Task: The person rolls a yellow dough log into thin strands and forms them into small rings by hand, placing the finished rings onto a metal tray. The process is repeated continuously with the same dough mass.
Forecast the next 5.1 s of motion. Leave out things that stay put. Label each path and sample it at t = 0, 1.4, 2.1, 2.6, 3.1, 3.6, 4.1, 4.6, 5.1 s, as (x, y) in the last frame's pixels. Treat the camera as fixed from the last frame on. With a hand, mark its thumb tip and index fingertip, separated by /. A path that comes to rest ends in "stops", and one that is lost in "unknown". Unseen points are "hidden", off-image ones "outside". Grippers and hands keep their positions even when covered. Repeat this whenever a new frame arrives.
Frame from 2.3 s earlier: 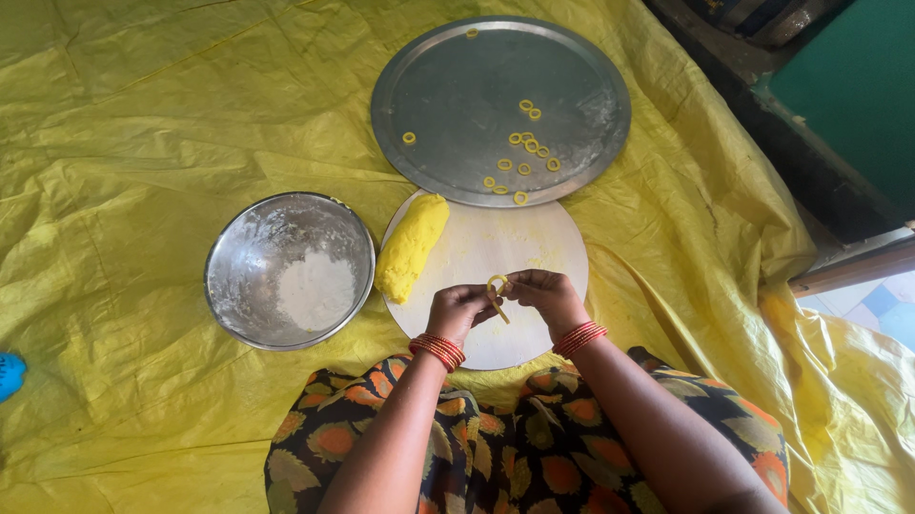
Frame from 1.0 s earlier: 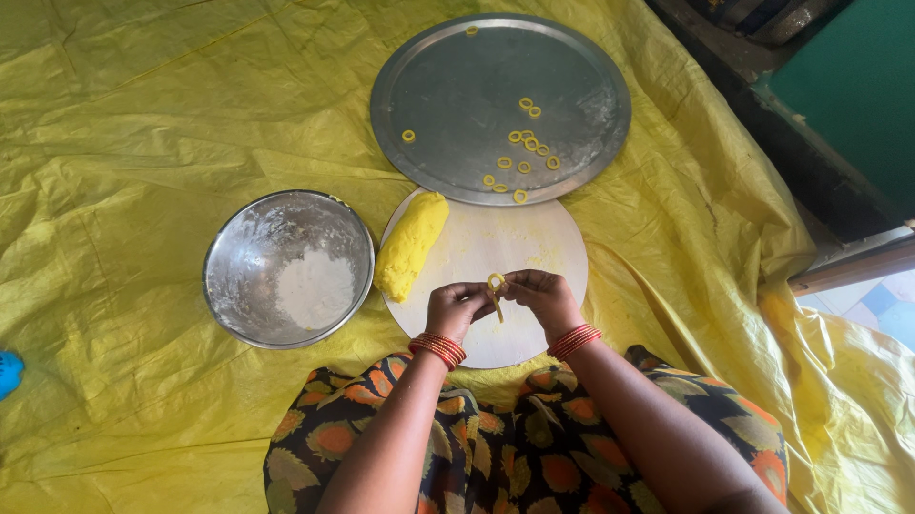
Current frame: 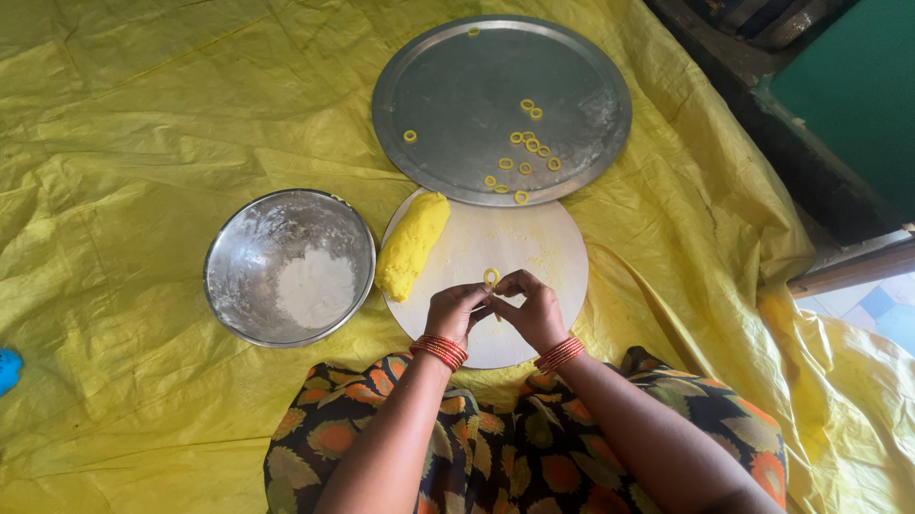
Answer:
left hand: (486, 285)/(489, 289) (489, 291)/(487, 291) (484, 288)/(484, 289) (481, 288)/(480, 275) (481, 283)/(481, 277) (483, 283)/(484, 277) (483, 285)/(482, 278) (482, 286)/(479, 274) (480, 283)/(477, 272)
right hand: (491, 303)/(500, 288) (509, 282)/(503, 267) (494, 295)/(494, 280) (502, 287)/(498, 279) (501, 289)/(496, 276) (501, 289)/(496, 276) (502, 293)/(494, 274) (506, 293)/(504, 277) (548, 240)/(554, 218)

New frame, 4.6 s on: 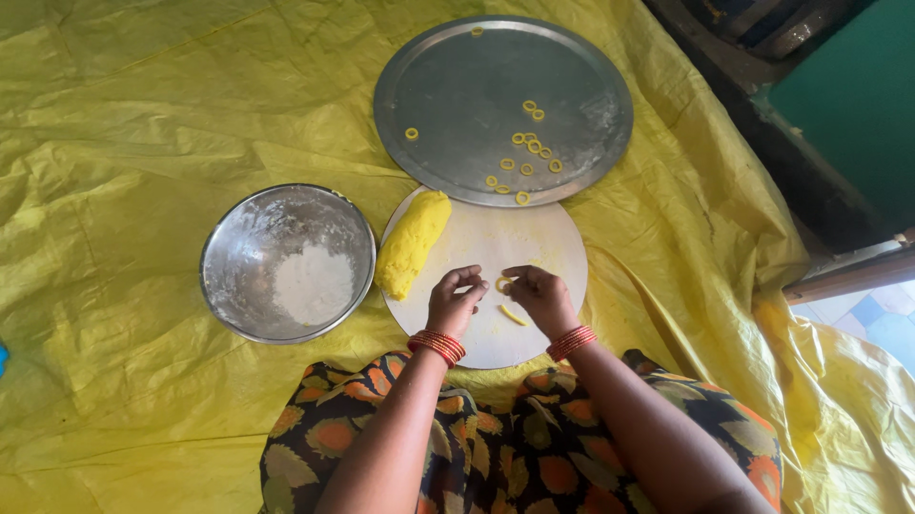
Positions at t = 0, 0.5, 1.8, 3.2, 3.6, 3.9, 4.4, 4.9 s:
small yellow dough ring: (503, 284) hidden (583, 87) stops
thin yellow dough strand: (512, 316) (512, 316) (518, 317) hidden hidden hidden (532, 331) hidden
right hand: (509, 292)/(506, 276) (552, 240)/(558, 219) (536, 304)/(533, 298) (515, 380)/(519, 327) (510, 377)/(516, 322) (502, 365)/(511, 311) (523, 395)/(523, 340) (499, 374)/(504, 318)

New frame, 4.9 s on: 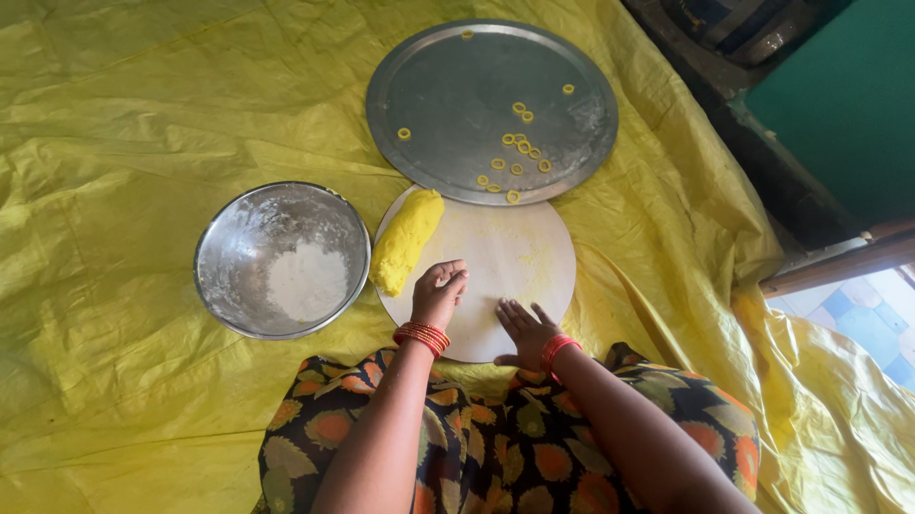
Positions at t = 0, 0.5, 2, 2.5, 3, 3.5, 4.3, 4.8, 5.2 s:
thin yellow dough strand: hidden hidden (505, 299) (509, 284) (504, 274) stops
left hand: (465, 273)/(464, 267) (466, 274)/(465, 269) (501, 308)/(501, 298) (498, 290)/(497, 282) (491, 280)/(489, 269) (489, 275)/(486, 267) (491, 277)/(487, 269) (489, 276)/(487, 268) (488, 276)/(480, 264)
right hand: (493, 363)/(497, 309) (492, 361)/(495, 308) (515, 304)/(514, 292) (518, 289)/(513, 281) (521, 278)/(518, 264) (520, 283)/(514, 265) (519, 278)/(516, 268) (522, 277)/(513, 262) (524, 274)/(524, 263)

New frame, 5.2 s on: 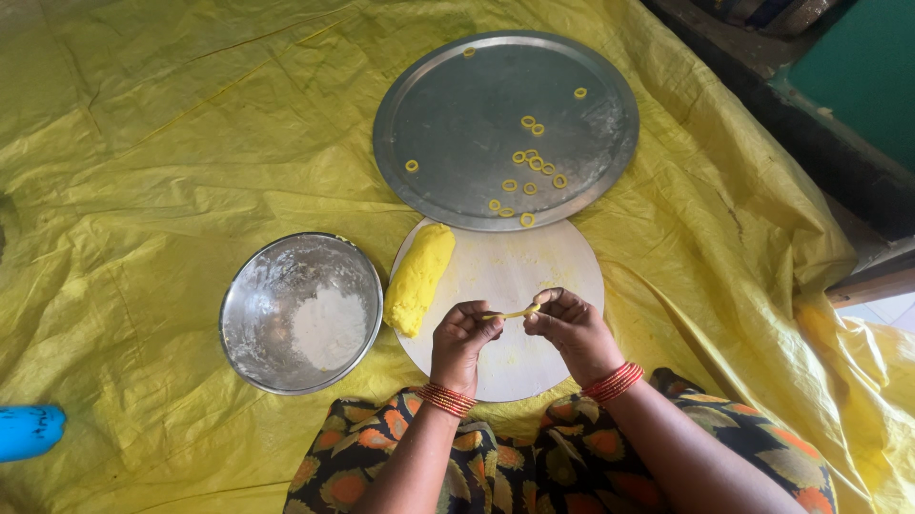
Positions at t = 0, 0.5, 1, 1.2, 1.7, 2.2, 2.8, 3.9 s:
thin yellow dough strand: (516, 314) (521, 308) (524, 311) (524, 315) (518, 321) (518, 328) (515, 340) (515, 337)
left hand: (497, 322)/(489, 308) (492, 318)/(491, 306) (496, 320)/(498, 308) (498, 320)/(499, 307) (502, 324)/(505, 313) (506, 327)/(510, 320) (506, 336)/(504, 315) (508, 331)/(506, 308)
right hand: (537, 316)/(536, 304) (543, 311)/(530, 297) (549, 307)/(545, 297) (543, 309)/(536, 294) (532, 320)/(522, 311) (523, 328)/(521, 317) (521, 339)/(515, 329) (522, 331)/(516, 320)

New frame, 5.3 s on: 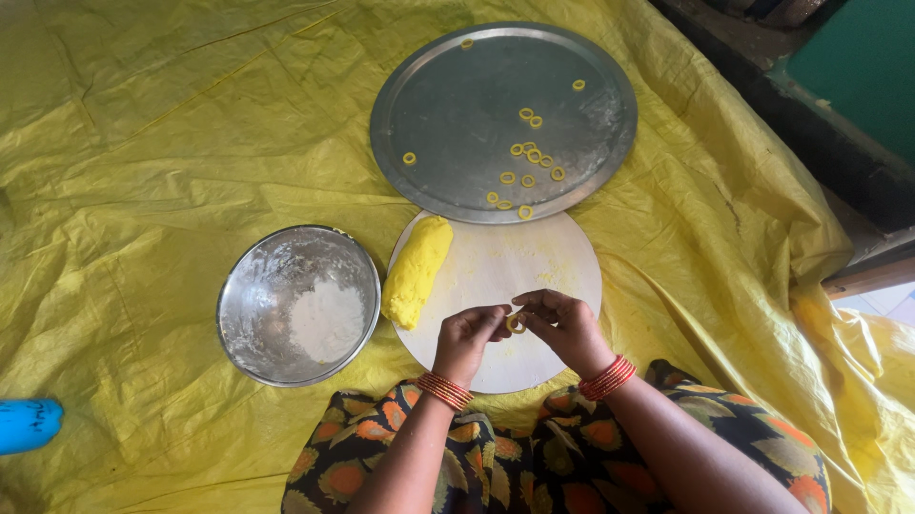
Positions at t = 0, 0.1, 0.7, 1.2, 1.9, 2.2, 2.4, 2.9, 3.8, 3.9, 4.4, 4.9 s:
thin yellow dough strand: (515, 324) (513, 324) (510, 316) (489, 344) (498, 201) (499, 189) stops
small yellow dough ring: (525, 211) (525, 211) (525, 211) (525, 211) (525, 211) (525, 211) (525, 211) (522, 215) (526, 186) stops
left hand: (501, 315)/(506, 311) (499, 314)/(506, 311) (492, 306)/(506, 306) (493, 318)/(497, 319) (463, 173)/(476, 182) (458, 175)/(482, 177) (484, 188)/(487, 190) (521, 223)/(511, 216) (489, 285)/(486, 285) (500, 326)/(497, 327) (526, 433)/(521, 435) (523, 429)/(518, 412)
right hand: (524, 320)/(518, 301) (522, 320)/(517, 302) (526, 319)/(517, 295) (518, 326)/(511, 309) (531, 345)/(528, 313) (529, 341)/(526, 309) (528, 340)/(525, 308) (528, 340)/(524, 308) (537, 337)/(538, 301) (541, 340)/(542, 305) (553, 358)/(554, 327) (567, 368)/(569, 337)

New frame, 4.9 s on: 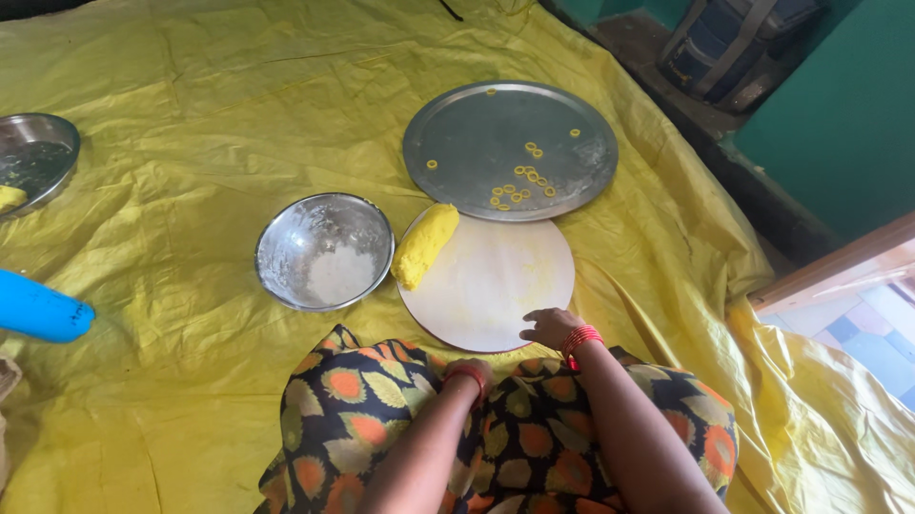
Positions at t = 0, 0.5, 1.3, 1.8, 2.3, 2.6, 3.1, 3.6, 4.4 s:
yellow dough log: (426, 244) (426, 244) (426, 244) (426, 244) (434, 237) (444, 245) (425, 225) (426, 229) (422, 219)
small yellow dough lump: hidden hidden hidden hidden hidden hidden hidden (449, 281) (470, 278)
left hand: (479, 391)/(476, 380) (528, 382)/(521, 389) (544, 377)/(540, 370) (549, 380)/(548, 375) (544, 397)/(546, 391) (517, 396)/(520, 388) (420, 260)/(425, 243) (414, 266)/(425, 246) (425, 246)/(419, 235)
right hand: (521, 335)/(527, 318) (512, 343)/(519, 324) (480, 323)/(479, 299) (416, 285)/(402, 268) (426, 286)/(423, 279) (441, 300)/(432, 286) (424, 287)/(417, 276) (454, 296)/(447, 288) (475, 284)/(467, 278)

